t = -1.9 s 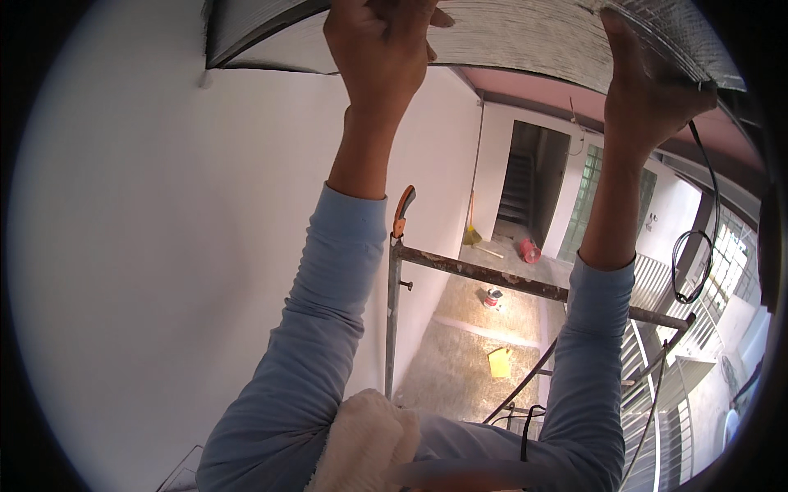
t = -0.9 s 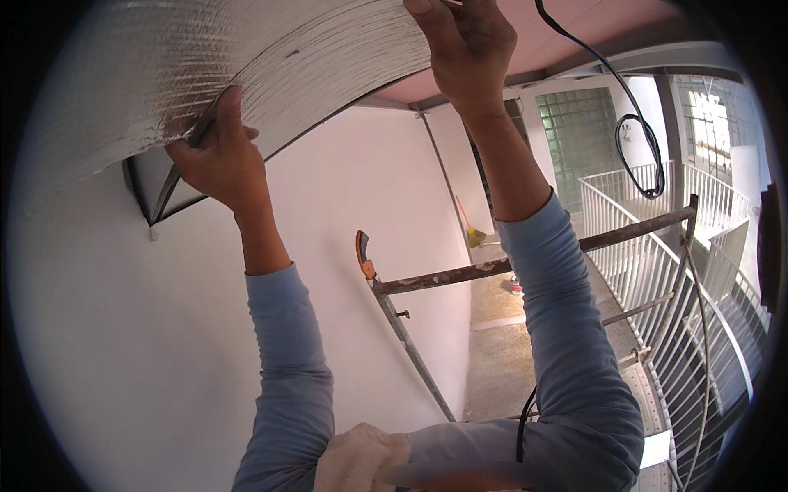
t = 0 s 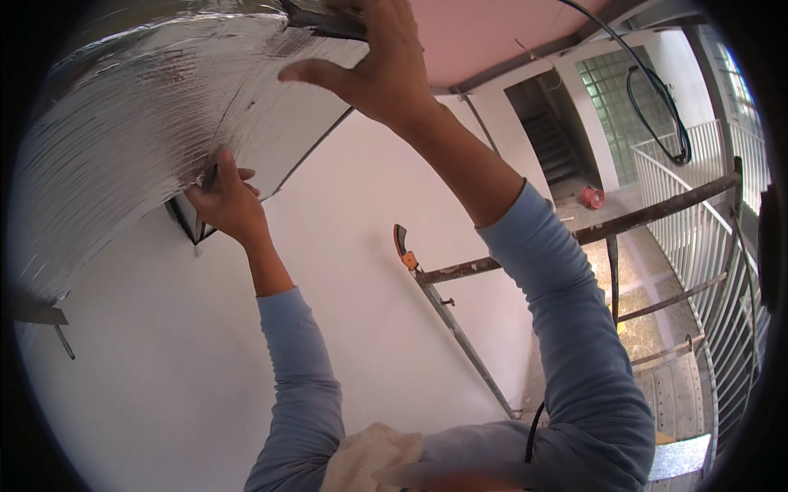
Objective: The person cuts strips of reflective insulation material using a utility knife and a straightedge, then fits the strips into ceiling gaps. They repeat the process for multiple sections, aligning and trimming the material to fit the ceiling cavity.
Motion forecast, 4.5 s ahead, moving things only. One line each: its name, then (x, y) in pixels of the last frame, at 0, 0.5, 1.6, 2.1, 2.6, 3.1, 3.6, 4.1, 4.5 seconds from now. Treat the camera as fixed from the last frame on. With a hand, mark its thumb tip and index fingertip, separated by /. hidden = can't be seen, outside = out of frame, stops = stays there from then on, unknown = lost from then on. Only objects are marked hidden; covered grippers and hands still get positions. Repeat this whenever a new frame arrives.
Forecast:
left hand: (227, 143)/(196, 159) (231, 140)/(200, 155) (226, 187)/(186, 194) (205, 178)/(204, 185) (195, 178)/(197, 192) (478, 481)/(470, 490) (583, 439)/(584, 441) (466, 478)/(460, 479) outside
right hand: (284, 69)/outside (315, 95)/outside unknown

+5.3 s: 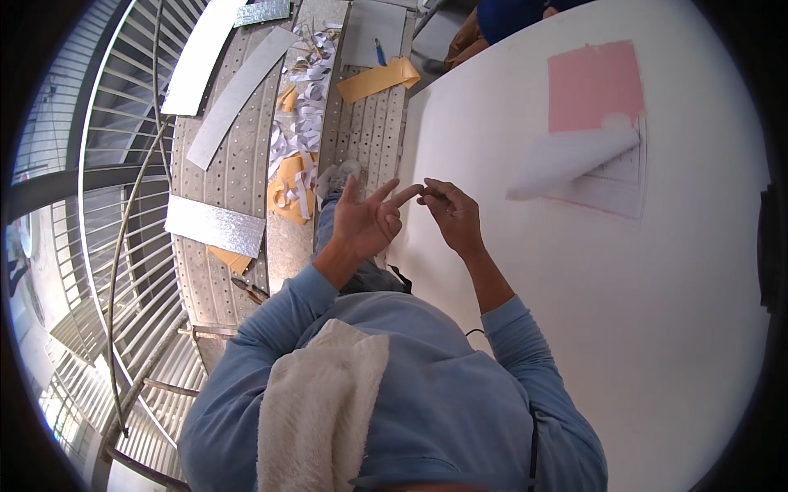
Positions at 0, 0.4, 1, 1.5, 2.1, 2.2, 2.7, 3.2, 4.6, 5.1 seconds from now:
left hand: (351, 174)/(398, 179) (354, 216)/(405, 219) (430, 209)/(453, 225) (434, 202)/(463, 214) (476, 219)/(494, 214) (469, 212)/(483, 214) (425, 198)/(433, 203) (452, 190)/(454, 186) unknown
right hand: (427, 197)/(425, 184) (418, 242)/(416, 231) (460, 243)/(466, 240) (473, 227)/(469, 226) unknown

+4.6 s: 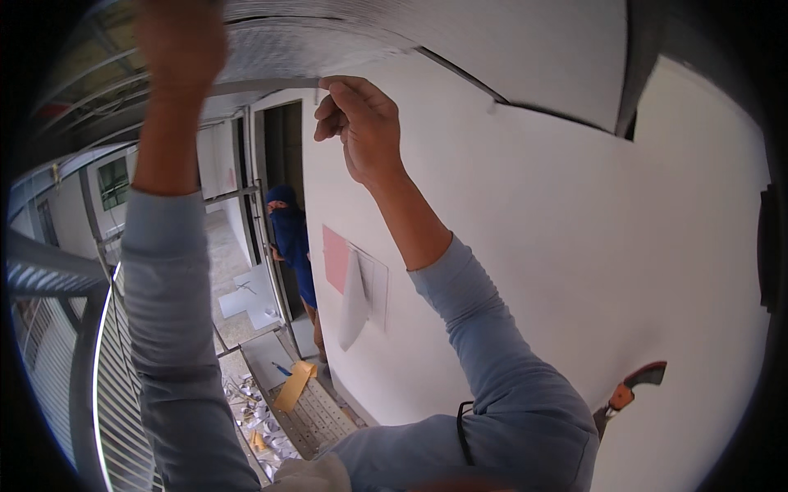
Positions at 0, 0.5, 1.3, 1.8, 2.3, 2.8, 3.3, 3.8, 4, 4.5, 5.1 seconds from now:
right hand: (337, 85)/(322, 85) (440, 61)/(431, 52) (426, 73)/(413, 76) (665, 47)/(653, 17) (651, 51)/(639, 22) (684, 50)/(672, 27) unknown

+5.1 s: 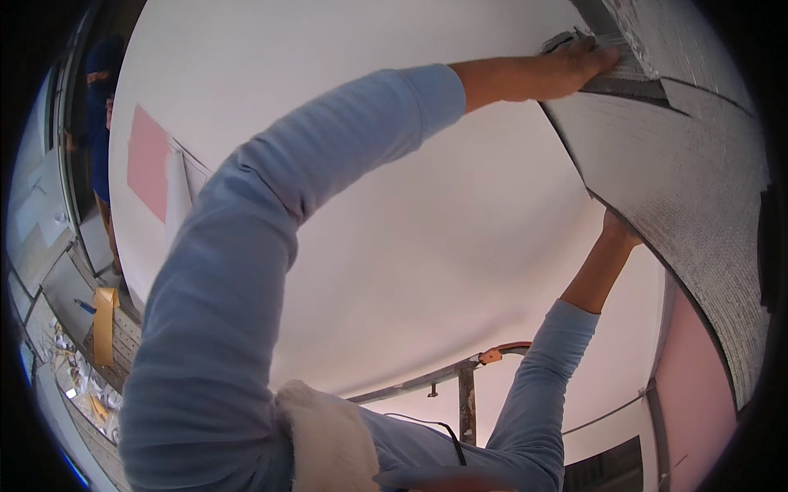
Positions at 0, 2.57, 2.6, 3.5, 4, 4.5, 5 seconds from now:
left hand: (608, 57)/(597, 51) (251, 471)/(265, 457) (250, 470)/(265, 457) (194, 456)/(209, 459) (119, 421)/(127, 427) outside (89, 389)/(97, 401)
right hand: (672, 211)/(655, 178) (437, 207)/(421, 191) (437, 207)/(421, 191) (284, 233)/(278, 234) (205, 332)/(214, 332) (125, 310)/(132, 309) (98, 322)/(100, 317)

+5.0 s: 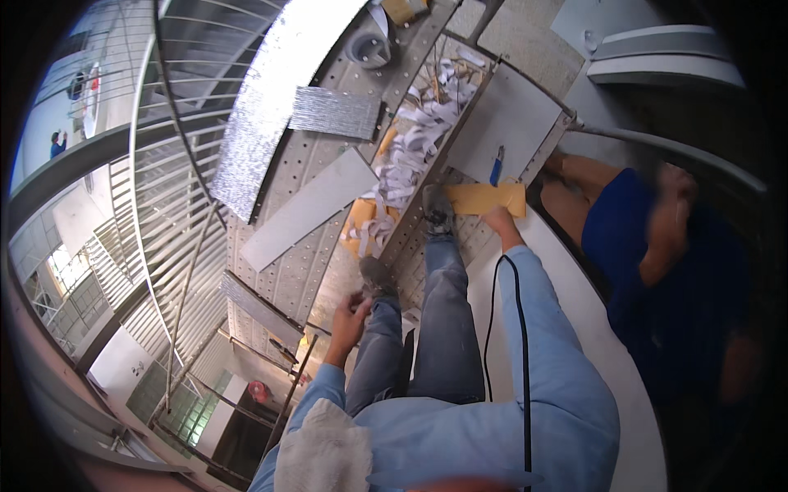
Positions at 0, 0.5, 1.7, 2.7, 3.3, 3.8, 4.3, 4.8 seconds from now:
blue utility knife: (497, 166) (497, 166) (491, 134) (447, 133) (462, 202) (474, 199) (482, 235) (491, 282)
short foil insulation piece: (334, 112) (334, 112) (334, 112) (397, 88) (476, 169) (483, 159) stops
long grey insulation strip: (309, 207) (309, 207) (311, 206) (313, 201) (312, 189) (354, 180) (487, 253) (462, 210)
left hand: (367, 302)/(360, 294) (312, 160)/(292, 157) (337, 165)/(307, 155) (356, 177)/(330, 153) (333, 208)/(311, 167) (379, 195)/(366, 138) (529, 295)/(559, 259) (449, 255)/(482, 272)
right hand: (476, 217)/(484, 212) (491, 183)/(507, 182) (488, 130)/(489, 126) (431, 125)/(445, 114) (474, 185)/(475, 183) (480, 182)/(480, 180) (526, 249)/(524, 238) (492, 272)/(485, 255)

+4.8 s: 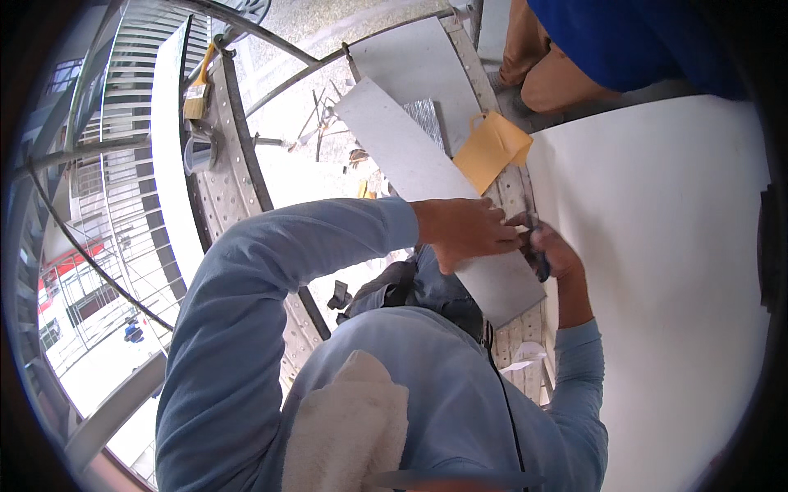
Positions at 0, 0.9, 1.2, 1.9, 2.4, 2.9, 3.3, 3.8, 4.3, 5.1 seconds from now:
blue utility knife: (537, 246) (458, 216) (480, 256) (462, 189) (438, 153) (446, 178) (449, 175) stops
short foil insulation piece: (424, 124) (424, 124) (424, 124) (424, 124) (407, 95) (415, 84) stops
long grey insulation strip: (437, 197) (383, 175) (396, 111) (371, 129) (378, 137) (398, 118) (401, 116) stops
left hand: (454, 262)/(517, 244) (331, 136)/(343, 141) (322, 79)/(337, 84) (353, 127)/(361, 134) (363, 134)/(370, 139) (392, 109)/(389, 114) (400, 108)/(393, 115) stops
right hand: (532, 230)/(511, 220) (442, 211)/(430, 214) (460, 231)/(455, 240) (446, 171)/(459, 177) (427, 130)/(441, 134) (426, 173)/(439, 177) (433, 172)/(444, 174) stops

